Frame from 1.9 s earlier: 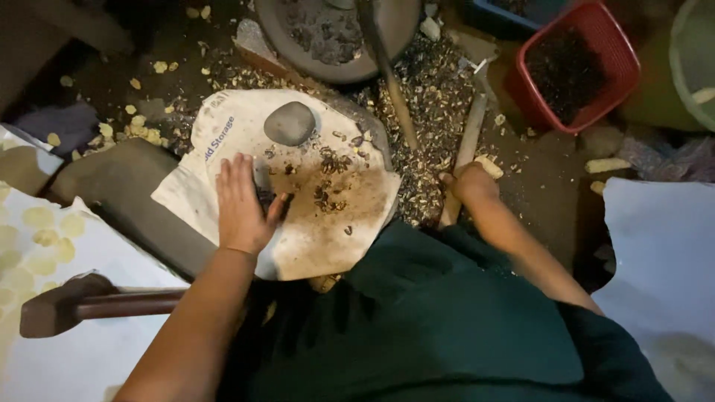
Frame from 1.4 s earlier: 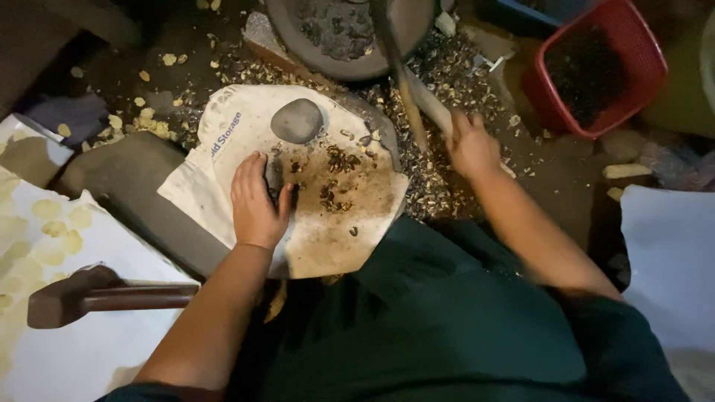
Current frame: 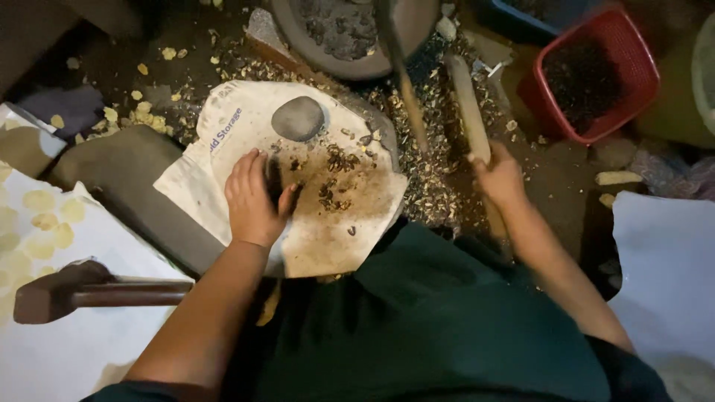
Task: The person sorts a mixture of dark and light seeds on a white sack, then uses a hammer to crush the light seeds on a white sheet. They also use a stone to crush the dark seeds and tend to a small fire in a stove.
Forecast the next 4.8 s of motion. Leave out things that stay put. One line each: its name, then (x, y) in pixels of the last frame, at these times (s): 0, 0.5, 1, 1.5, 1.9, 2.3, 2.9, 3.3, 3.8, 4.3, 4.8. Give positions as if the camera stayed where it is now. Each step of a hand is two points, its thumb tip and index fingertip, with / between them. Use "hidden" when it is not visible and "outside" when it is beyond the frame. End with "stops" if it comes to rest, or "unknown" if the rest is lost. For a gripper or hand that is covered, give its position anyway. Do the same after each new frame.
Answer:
bamboo blow tube: (480, 151) (431, 157) (407, 161) (414, 144) (429, 130) (426, 122) (426, 120) (425, 118) (425, 115) (425, 111) (513, 142)
left hand: (296, 187)/(264, 156) (295, 182)/(264, 153) (294, 180)/(267, 151) (436, 184)/(458, 166) (435, 188)/(460, 177) (433, 177)/(457, 170) (431, 177)/(454, 167) (429, 177)/(456, 168) (428, 174)/(454, 166) (426, 168)/(454, 162) (432, 238)/(428, 189)
right hand: (472, 160)/(483, 147) (430, 125)/(426, 137) (407, 132)/(408, 126) (417, 120)/(405, 114) (402, 132)/(397, 138) (420, 118)/(420, 123) (416, 131)/(414, 133) (427, 126)/(442, 109) (436, 122)/(433, 110) (427, 138)/(439, 102) (472, 126)/(493, 134)

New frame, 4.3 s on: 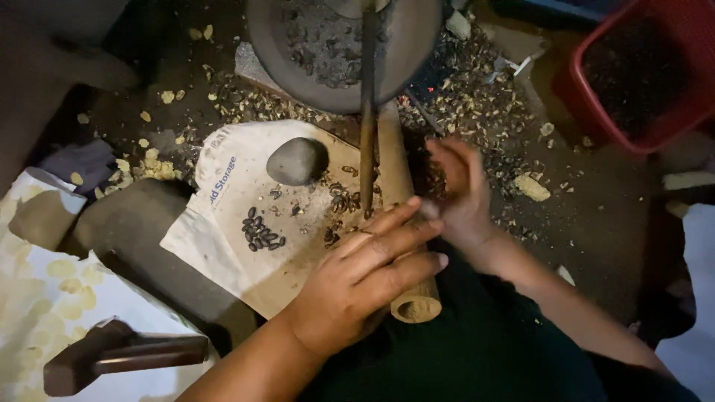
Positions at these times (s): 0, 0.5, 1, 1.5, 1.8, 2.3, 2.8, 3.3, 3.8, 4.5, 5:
bamboo blow tube: (398, 203) (533, 185) (487, 168) stops
round grey stone: (295, 162) (295, 162) (295, 162) (295, 162) (295, 162) (291, 183) (335, 195) (315, 198) (311, 198) (324, 200) (308, 200)
small pile of dark roasted seeds: (260, 232) (260, 232) (260, 232) (270, 239) (275, 243) (265, 229) (268, 228) (270, 228) hidden hidden (273, 226)
left hand: (401, 280)/(440, 261) (428, 329)/(420, 271) (283, 253)/(240, 224) (284, 242)/(232, 214) (285, 235)/(271, 216) (274, 236)/(265, 225) (294, 229)/(287, 225) (277, 233)/(266, 224) (289, 238)/(275, 226) (290, 230)/(281, 223) (278, 229)/(270, 221)
right hand: (425, 188)/(437, 143) (481, 165)/(508, 172) (419, 151)/(422, 137) (402, 139)/(397, 141) (353, 266)/(359, 258) (293, 221)/(255, 192) (317, 229)/(312, 191) (294, 229)/(288, 195) (295, 230)/(288, 197) (302, 233)/(299, 199) (291, 232)/(282, 200)

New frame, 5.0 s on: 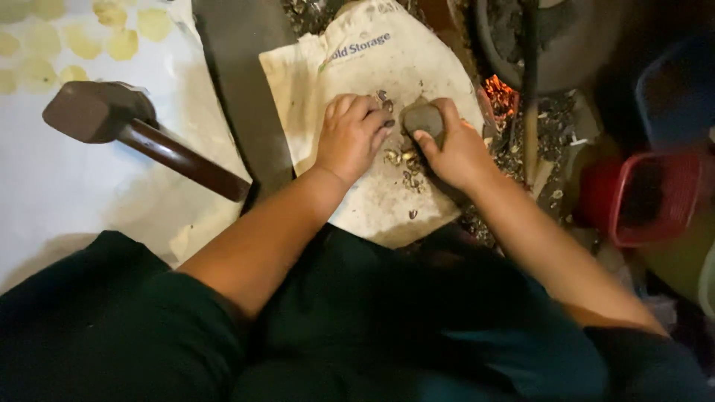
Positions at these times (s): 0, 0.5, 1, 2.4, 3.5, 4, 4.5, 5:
round grey stone: (422, 121) (404, 123) (412, 127) (408, 119) (412, 113) (389, 116) (405, 123) (406, 102)
small pile of dark roasted seeds: (387, 121) (385, 120) (383, 119) hidden (374, 108) hidden hidden hidden
left hand: (389, 126)/(389, 115) (382, 128)/(385, 106) (386, 124)/(385, 116) (376, 121)/(381, 107) (372, 119)/(376, 113) (370, 120)/(375, 105) (382, 118)/(380, 108) (378, 122)/(376, 104)
right hand: (419, 137)/(429, 105) (407, 143)/(416, 105) (411, 145)/(424, 117) (410, 140)/(419, 104) (405, 140)/(420, 109) (388, 136)/(400, 98) (407, 144)/(414, 106) (402, 119)/(418, 89)

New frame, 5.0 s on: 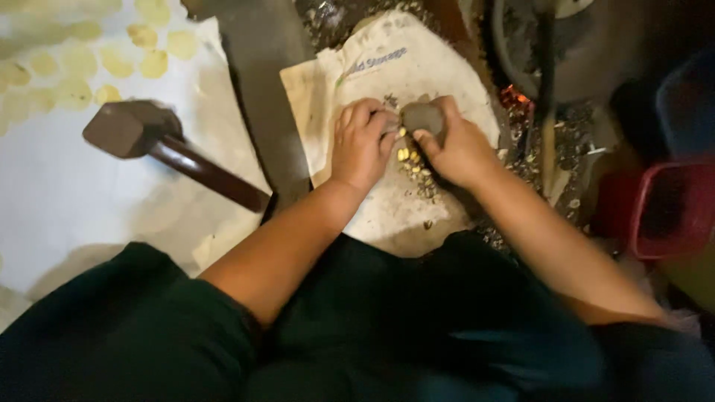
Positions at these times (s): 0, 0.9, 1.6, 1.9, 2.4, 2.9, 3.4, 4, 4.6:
round grey stone: (422, 119) (460, 121) stops
handful of pale yellow kernels: (409, 156) (409, 156) (412, 127) (411, 125) (410, 123) (408, 120) (409, 132) (411, 146) (381, 114)
left hand: (394, 138)/(393, 122) (411, 154)/(409, 153) (412, 130)/(416, 121) (409, 127)/(418, 119) (402, 136)/(409, 136) (402, 119)/(411, 117) (406, 119)/(413, 122) (419, 126)/(430, 134) (391, 87)/(400, 98)
right hand: (418, 137)/(434, 107) (431, 180)/(436, 172) (434, 167)/(432, 163) (439, 162)/(442, 160) (415, 176)/(417, 167) (434, 161)/(433, 156) (429, 162)/(435, 155) (427, 193)/(427, 186) (490, 175)/(487, 177)

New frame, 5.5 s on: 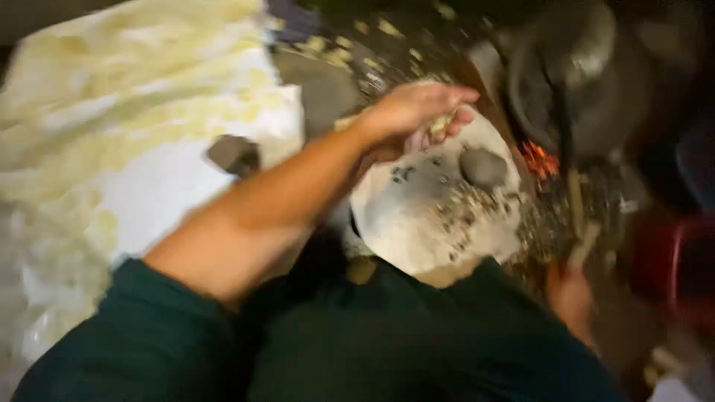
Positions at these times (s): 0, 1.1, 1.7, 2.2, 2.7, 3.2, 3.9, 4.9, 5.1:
heavy hammer with dark brown handle: (246, 163) (327, 98) (296, 92) (302, 63) (280, 107) (259, 95) (263, 101) (255, 125) (243, 100)
left hand: (455, 101)/(469, 94) (283, 116)/(287, 112) (237, 134)/(233, 127) (253, 121)/(250, 121) (217, 140)/(215, 135) (230, 130)/(228, 128) (217, 149)/(207, 138) (199, 155)/(192, 148) (192, 154)/(186, 147)
right hand: (554, 259)/(572, 241) (309, 111)/(338, 106) (273, 106)/(300, 102) (276, 76)/(307, 80) (260, 118)/(284, 111) (240, 103)/(259, 93) (250, 120)/(266, 108) (237, 141)/(262, 128) (227, 121)/(246, 111)

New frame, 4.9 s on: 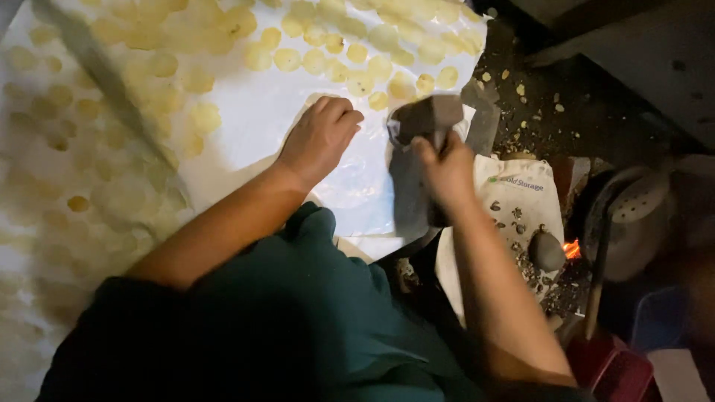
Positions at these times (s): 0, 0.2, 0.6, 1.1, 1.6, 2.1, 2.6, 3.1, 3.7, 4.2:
heavy hammer with dark brown handle: (430, 140) (461, 124) (490, 112) (409, 125) (401, 117) (453, 92) (377, 123) (373, 131) (401, 71) (353, 114)
left hand: (357, 133)/(358, 124) (351, 128)/(353, 119) (367, 128)/(365, 121) (347, 115)/(338, 114) (328, 120)/(326, 110) (354, 118)/(344, 111) (321, 102)/(310, 102) (300, 120)/(302, 108) (325, 107)/(317, 101) (289, 121)/(285, 113)
right hand: (410, 145)/(431, 144) (435, 132)/(451, 132) (448, 114)/(464, 121) (396, 146)/(420, 135) (385, 135)/(409, 128) (425, 109)/(438, 114) (370, 138)/(390, 126) (364, 138)/(385, 124) (394, 82)/(411, 91) (341, 124)/(365, 113)

